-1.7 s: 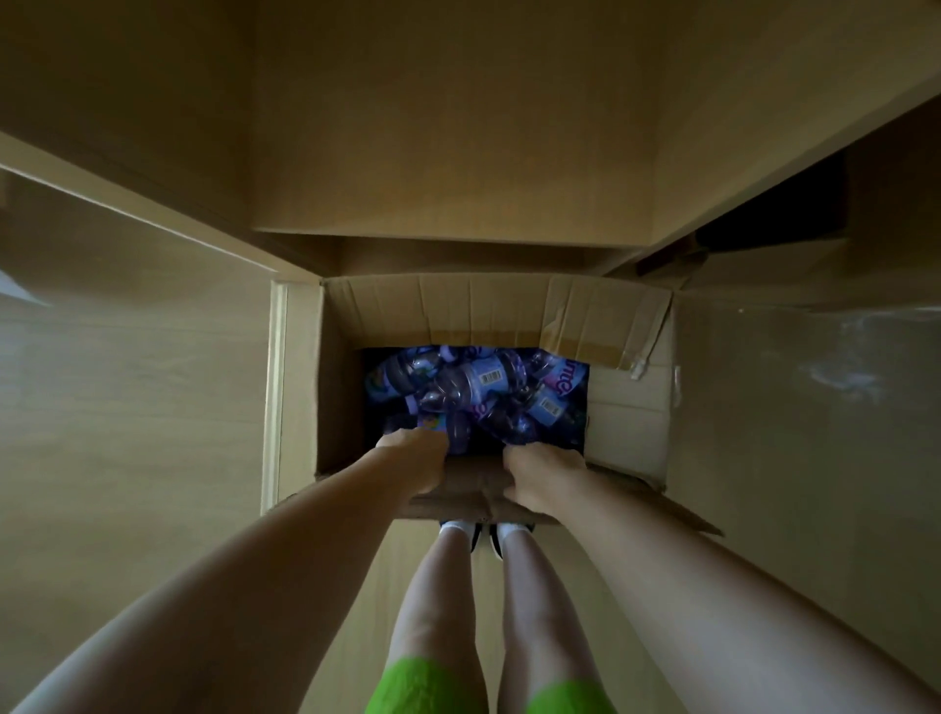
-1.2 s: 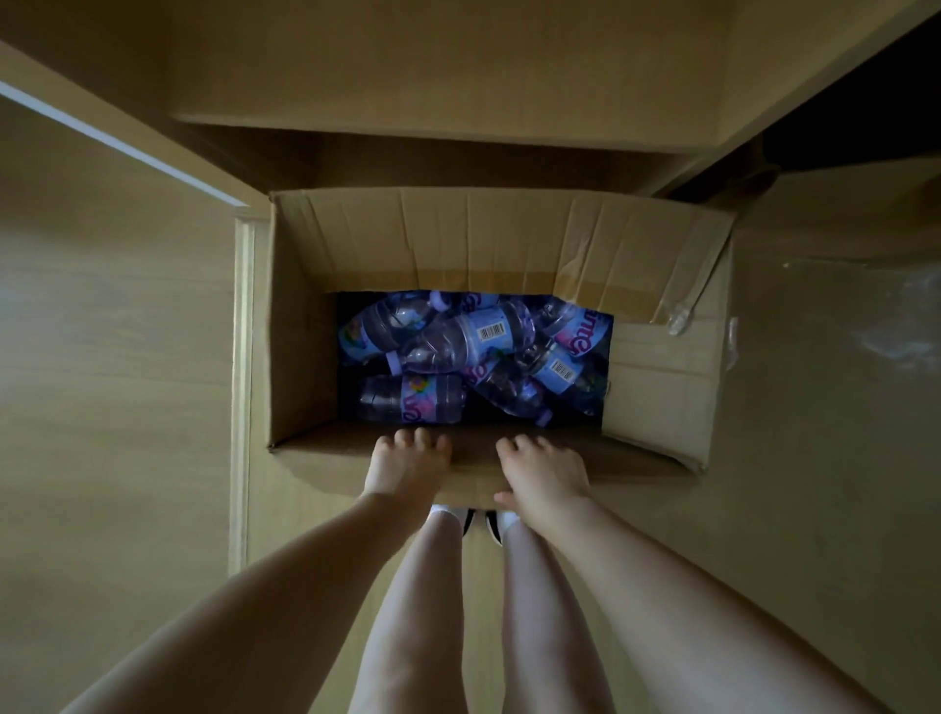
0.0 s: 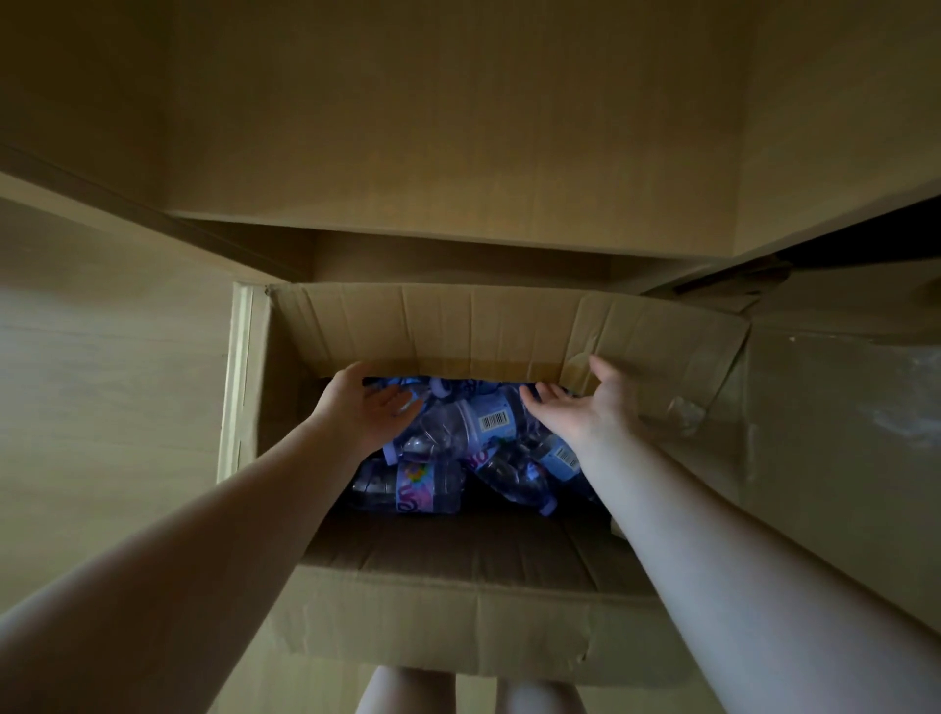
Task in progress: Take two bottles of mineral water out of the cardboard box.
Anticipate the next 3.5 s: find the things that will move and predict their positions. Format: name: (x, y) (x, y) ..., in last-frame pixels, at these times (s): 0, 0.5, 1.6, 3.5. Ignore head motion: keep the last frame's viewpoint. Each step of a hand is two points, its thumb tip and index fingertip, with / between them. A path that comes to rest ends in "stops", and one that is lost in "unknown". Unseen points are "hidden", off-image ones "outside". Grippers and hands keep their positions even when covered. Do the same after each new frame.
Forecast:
cardboard box: (493, 471) (495, 471) (494, 447) (453, 455)
left hand: (384, 363)/(400, 375) (374, 425)/(351, 394) (312, 494)/(328, 473) (254, 411)/(279, 371)
right hand: (579, 354)/(560, 377) (603, 426)/(596, 402) (448, 494)/(441, 480) (172, 521)/(182, 536)

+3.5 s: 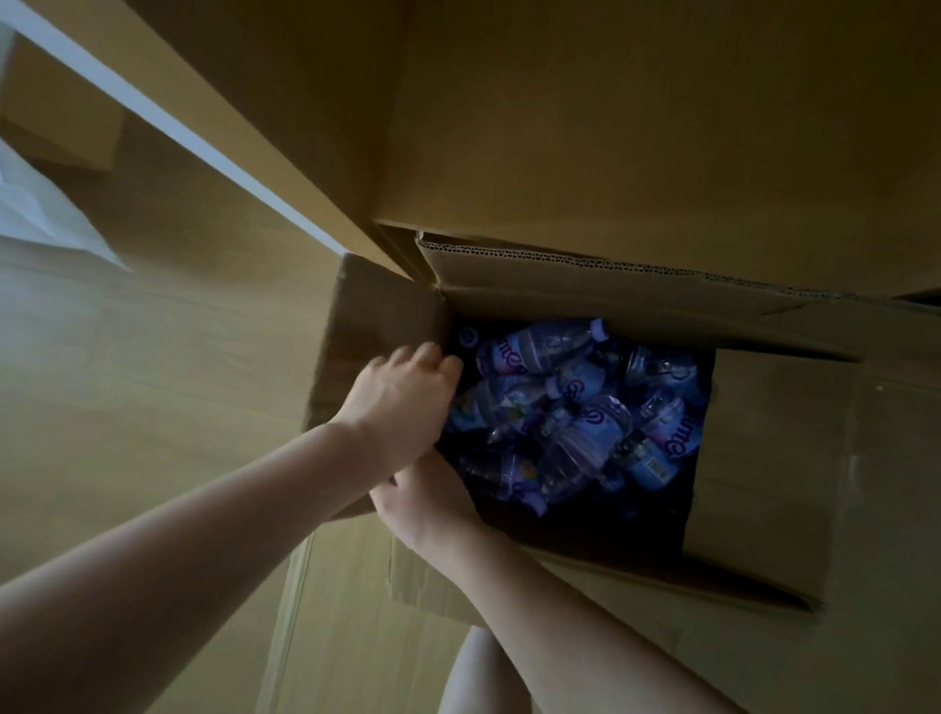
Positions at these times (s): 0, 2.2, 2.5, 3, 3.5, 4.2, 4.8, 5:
cardboard box: (603, 442) (679, 464) (671, 455) (661, 443) (644, 450) (601, 443) stops
left hand: (443, 384)/(458, 355) (924, 456)/(913, 486) (878, 504)/(881, 493) (822, 488)/(860, 475) (749, 476)/(749, 467) (573, 496)/(536, 450) (598, 403)/(618, 421) (607, 431)/(618, 446)
right hand: (369, 464)/(372, 478) (831, 545)/(842, 501) (833, 523)/(882, 480) (826, 530)/(816, 523) (789, 550)/(805, 504) (600, 458)/(577, 409) (567, 455)/(582, 428) (553, 473)/(569, 422)

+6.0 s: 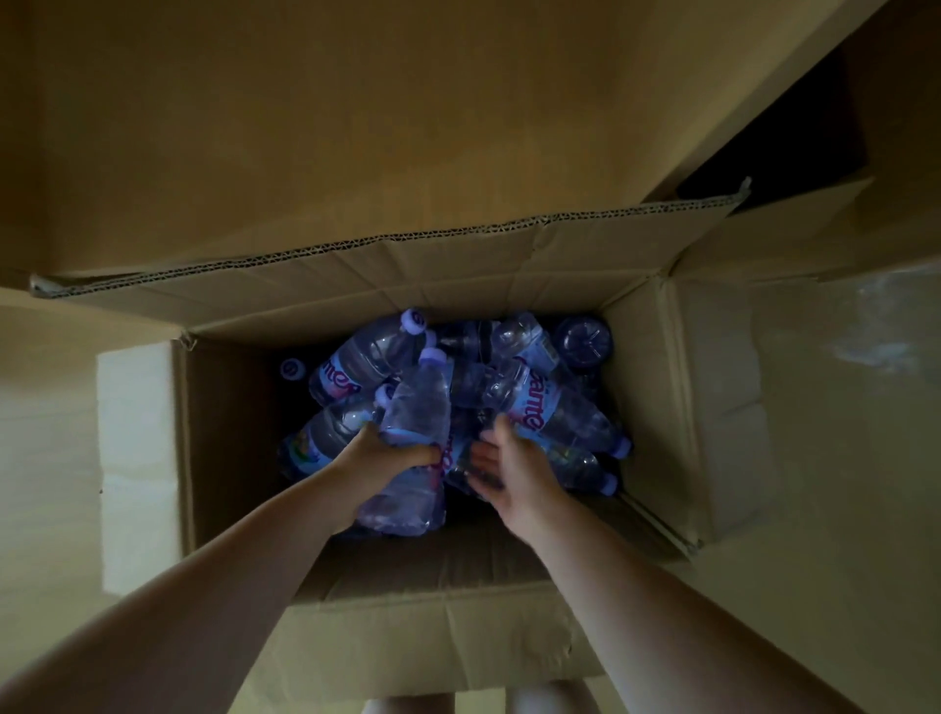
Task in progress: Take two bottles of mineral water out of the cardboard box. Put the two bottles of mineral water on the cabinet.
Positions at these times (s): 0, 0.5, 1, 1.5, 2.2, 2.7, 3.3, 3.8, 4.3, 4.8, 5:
mineral water bottle: (412, 442) (417, 438) (337, 475) outside hidden hidden hidden hidden hidden hidden hidden
mineral water bottle: (554, 408) (529, 397) (496, 446) outside hidden hidden hidden hidden hidden hidden hidden
left hand: (444, 455)/(428, 446) (442, 448)/(431, 428) (373, 484)/(366, 476) outside unknown
right hand: (494, 415)/(470, 428) (550, 369)/(530, 421) (476, 409)/(497, 438) (191, 619)/(336, 533) unknown

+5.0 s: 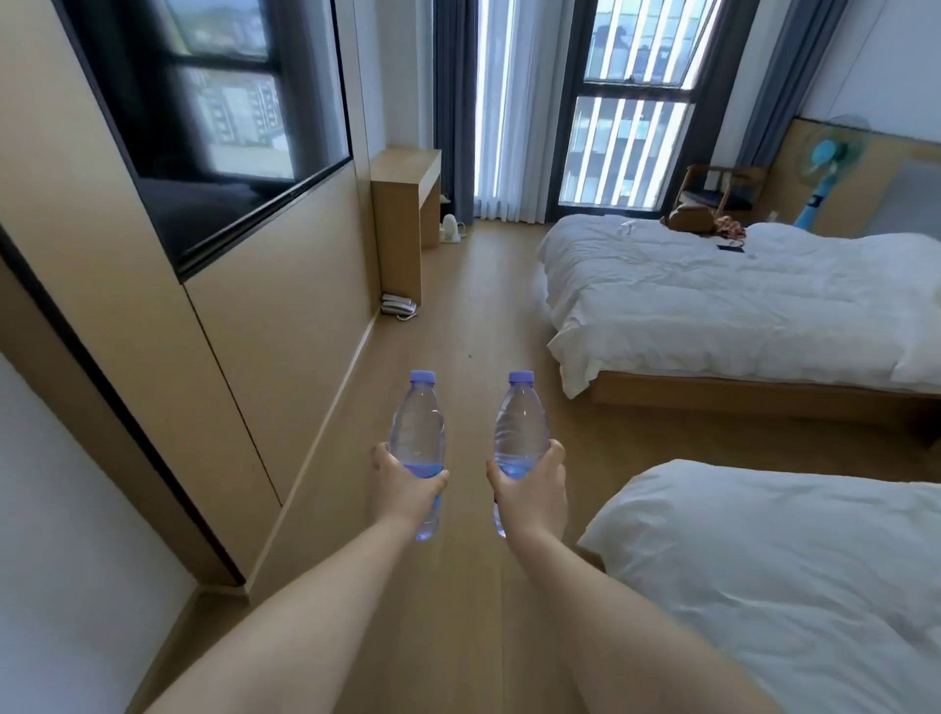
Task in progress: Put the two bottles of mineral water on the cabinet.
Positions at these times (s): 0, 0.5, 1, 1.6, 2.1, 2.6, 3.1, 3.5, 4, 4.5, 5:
mineral water bottle: (419, 455) (413, 303) (455, 245) (462, 202) (461, 175) (450, 160) (421, 149) (406, 152) (389, 157) stops
mineral water bottle: (519, 453) (489, 310) (506, 249) (498, 204) (488, 176) (471, 158) (439, 148) (419, 147) (397, 155) stops
left hand: (447, 473)/(401, 449) (432, 310)/(399, 304) (468, 250)/(444, 248) (473, 204)/(455, 205) (469, 177)/(455, 177) (459, 161)/(446, 160) (428, 150)/(415, 150) (413, 152)/(402, 152) (396, 156)/(385, 159) (391, 162)/(381, 160) (391, 162)/(379, 161)
right hand: (490, 453)/(545, 439) (470, 308)/(506, 308) (493, 249)/(519, 248) (488, 202)/(508, 201) (481, 175)/(495, 175) (465, 157)/(475, 157) (433, 148)/(442, 147) (414, 148)/(421, 147) (396, 155)/(397, 157) (393, 160)/(391, 159) (392, 157)/(388, 156)

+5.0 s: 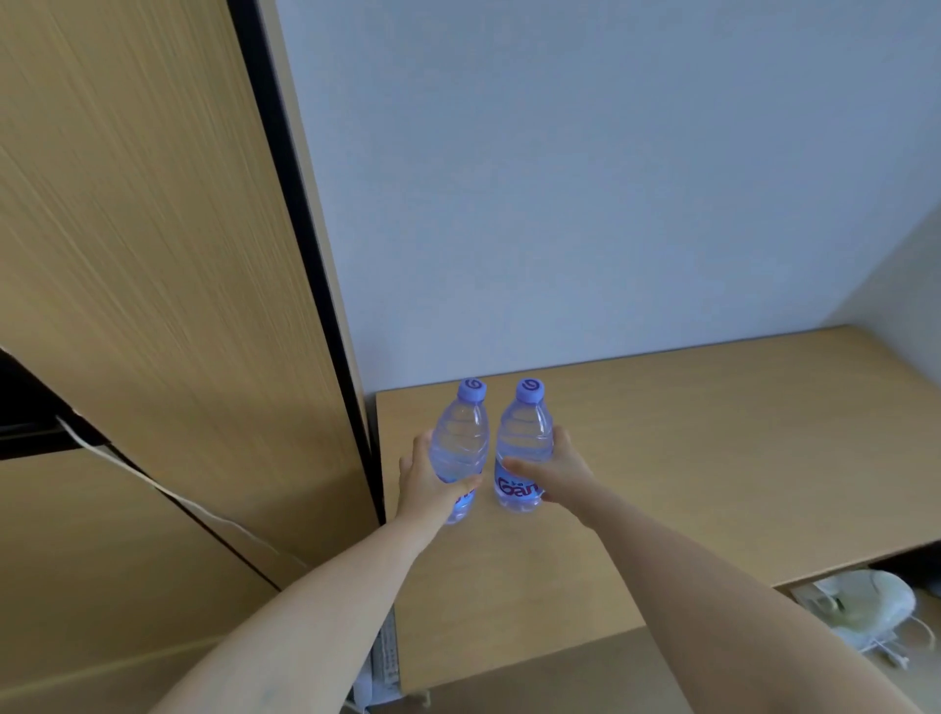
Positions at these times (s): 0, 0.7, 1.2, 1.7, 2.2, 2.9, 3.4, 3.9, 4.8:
mineral water bottle: (460, 450) (450, 442) (456, 436) (434, 400) (422, 372) (422, 365) stops
mineral water bottle: (523, 446) (515, 433) (512, 425) (490, 395) (472, 365) (468, 362) stops
left hand: (481, 477)/(446, 436) (445, 468)/(435, 435) (469, 439)/(450, 414) (444, 400)/(426, 373) (430, 373)/(408, 344) (437, 369)/(431, 359) (438, 363)/(429, 348) (438, 361)/(419, 342) (421, 420)/(423, 409)
right hand: (504, 463)/(521, 439) (509, 456)/(524, 420) (505, 442)/(510, 423) (477, 405)/(493, 391) (454, 375)/(482, 362) (454, 374)/(476, 353) (456, 372)/(468, 358) (456, 367)/(464, 355) (479, 404)/(484, 406)

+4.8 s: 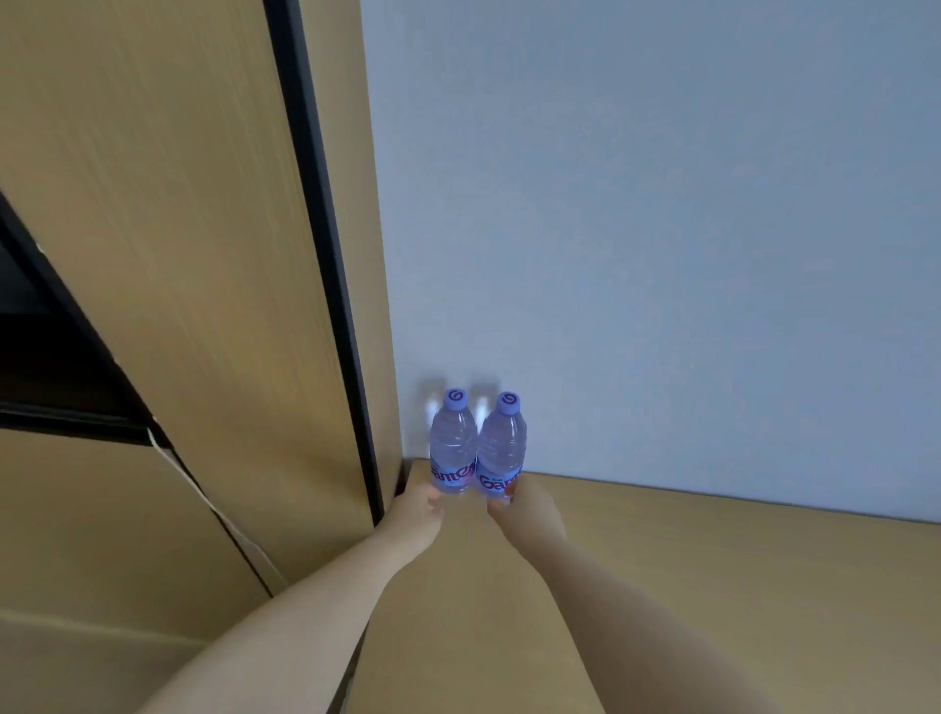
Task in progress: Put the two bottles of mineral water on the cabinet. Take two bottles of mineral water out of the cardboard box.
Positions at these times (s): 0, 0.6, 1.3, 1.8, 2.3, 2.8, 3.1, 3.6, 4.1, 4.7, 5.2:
left hand: (435, 504)/(443, 492) (200, 607)/(206, 625) outside unknown
right hand: (498, 504)/(503, 508) (280, 582)/(298, 565) outside outside unknown

